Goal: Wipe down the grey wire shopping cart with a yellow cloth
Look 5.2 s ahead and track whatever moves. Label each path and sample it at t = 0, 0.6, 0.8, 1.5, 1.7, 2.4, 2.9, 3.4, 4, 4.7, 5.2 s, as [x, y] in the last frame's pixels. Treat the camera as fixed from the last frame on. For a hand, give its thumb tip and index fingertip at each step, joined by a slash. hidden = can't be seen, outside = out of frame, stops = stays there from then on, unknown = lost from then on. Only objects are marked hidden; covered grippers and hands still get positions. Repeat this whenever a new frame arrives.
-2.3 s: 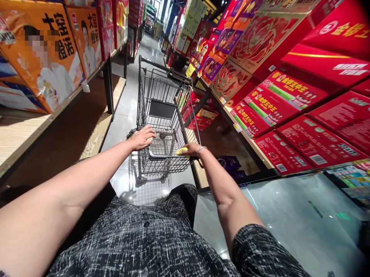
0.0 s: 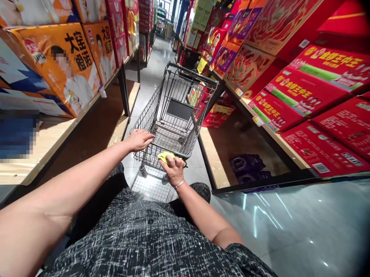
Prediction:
grey wire shopping cart: [172, 123] [173, 123] [170, 122] [169, 121] [167, 121] [166, 119] [166, 118] [167, 120] [177, 128] [187, 134] [189, 136]
yellow cloth: [165, 156] [169, 149] [180, 145] [172, 152] [156, 163] [169, 142] [159, 135] [182, 124] [140, 130] [138, 135] [139, 161]
left hand: [153, 141]/[155, 138] [154, 143]/[154, 145] [154, 141]/[151, 143] [160, 143]/[162, 149] [156, 141]/[157, 148] [161, 143]/[160, 140] [154, 144]/[155, 143] [147, 143]/[150, 143] [136, 132]/[137, 125] [134, 130]/[141, 132] [139, 133]/[142, 136]
right hand: [164, 166]/[159, 162] [174, 156]/[164, 154] [188, 149]/[177, 146] [172, 160]/[166, 154] [158, 171]/[152, 170] [168, 149]/[167, 142] [167, 137]/[159, 134] [185, 126]/[181, 125] [143, 134]/[140, 133] [140, 147]/[131, 142] [142, 167]/[138, 167]

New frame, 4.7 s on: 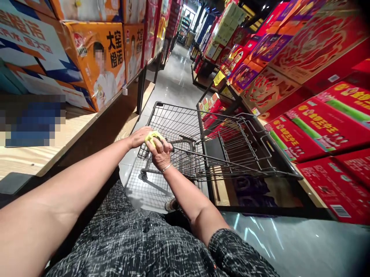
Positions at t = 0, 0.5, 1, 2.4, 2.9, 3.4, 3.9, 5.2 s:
grey wire shopping cart: [203, 148] [205, 150] [208, 149] [202, 145] [202, 146] [197, 143] [195, 141] [193, 138]
yellow cloth: [153, 138] [147, 164] [160, 159] [204, 146] [171, 160] [225, 157] [207, 156] [188, 169]
left hand: [152, 134]/[156, 136] [155, 138]/[156, 140] [157, 136]/[159, 135] [156, 132]/[151, 133] [157, 130]/[151, 132] [182, 146]/[182, 144] [174, 137]/[171, 139] [189, 148]/[193, 143]
right hand: [153, 151]/[145, 144] [149, 171]/[145, 169] [160, 168]/[155, 166] [199, 155]/[195, 151] [172, 168]/[167, 166] [226, 170]/[222, 157] [199, 164]/[195, 158] [188, 174]/[186, 174]

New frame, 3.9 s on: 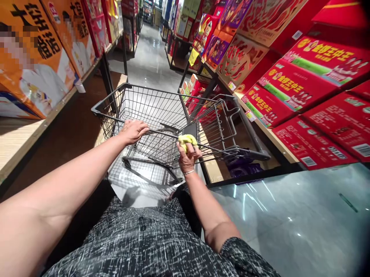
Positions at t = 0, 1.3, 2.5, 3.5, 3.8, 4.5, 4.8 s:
grey wire shopping cart: [172, 129] [169, 127] [164, 120] [159, 117] [155, 113] [141, 113] [140, 112]
yellow cloth: [187, 141] [173, 158] [193, 136] [220, 150] [193, 141] [210, 108] [214, 99]
left hand: [149, 130]/[147, 132] [166, 137]/[170, 131] [153, 130]/[153, 119] [175, 144]/[180, 137] [175, 136]/[178, 136] [158, 136]/[160, 137] [153, 136]/[157, 133]
right hand: [181, 151]/[176, 146] [173, 163]/[172, 163] [196, 147]/[187, 138] [222, 163]/[214, 146] [204, 150]/[189, 136] [194, 105]/[196, 104] [213, 103]/[216, 97]

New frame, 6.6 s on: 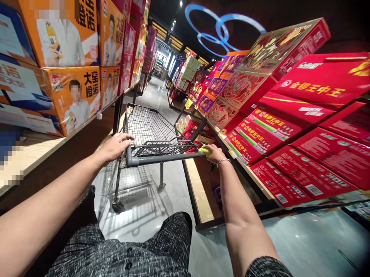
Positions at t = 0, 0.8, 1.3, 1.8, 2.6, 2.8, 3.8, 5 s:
grey wire shopping cart: [153, 140] [152, 137] [153, 138] [148, 135] [145, 139] [144, 141] [153, 150] [160, 152]
yellow cloth: [204, 151] [147, 150] [184, 162] [161, 151] [186, 155] [183, 161] [172, 159] [146, 159]
left hand: [130, 141]/[134, 140] [133, 154]/[132, 134] [135, 152]/[138, 149] [139, 154]/[140, 147] [127, 148]/[125, 135] [116, 138]/[117, 131] [142, 179]/[145, 177] [118, 154]/[110, 152]
right hand: [208, 158]/[203, 149] [149, 160]/[143, 150] [176, 163]/[186, 157] [161, 168]/[154, 151] [191, 162]/[184, 156] [188, 168]/[181, 158] [177, 166]/[169, 157] [154, 166]/[144, 160]

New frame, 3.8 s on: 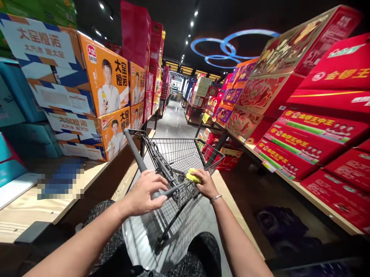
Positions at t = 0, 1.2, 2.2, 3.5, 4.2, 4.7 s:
grey wire shopping cart: [172, 168] [179, 169] [182, 170] [174, 165] stops
yellow cloth: [193, 176] [168, 177] [168, 171] [162, 174] [165, 135] [178, 166]
left hand: [164, 197]/[167, 195] [144, 174]/[138, 172] [139, 155]/[141, 151] [144, 140]/[149, 132] stops
right hand: [200, 184]/[190, 174] [176, 184]/[165, 178] [172, 177]/[166, 169] [166, 178]/[161, 178] [166, 138]/[164, 136] [179, 172]/[177, 167]

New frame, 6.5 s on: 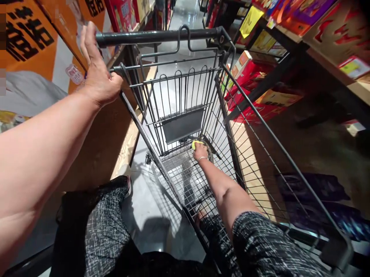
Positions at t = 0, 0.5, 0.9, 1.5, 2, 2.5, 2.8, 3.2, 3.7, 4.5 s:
grey wire shopping cart: [199, 154] [203, 156] [204, 156] [197, 164] [203, 158] [204, 163] [204, 167] [198, 161] [198, 168] [201, 162]
yellow cloth: [196, 145] [162, 153] [178, 160] [244, 103] [210, 165] [171, 167] [175, 155] [189, 179] [198, 177] [211, 174]
left hand: [123, 77]/[93, 23] [156, 117]/[120, 90] [151, 126]/[129, 93] [157, 120]/[135, 88] [156, 110]/[150, 86] [170, 134]/[161, 108] [179, 146]/[176, 119] [176, 149]/[181, 126] [176, 150]/[181, 131] [177, 149]/[184, 135]
right hand: [195, 152]/[194, 144] [159, 159]/[158, 148] [185, 170]/[176, 166] [237, 117]/[234, 114] [209, 174]/[208, 160] [166, 172]/[164, 161] [166, 162]/[167, 143] [195, 190]/[188, 177] [253, 141]/[246, 124] [209, 179]/[213, 172]

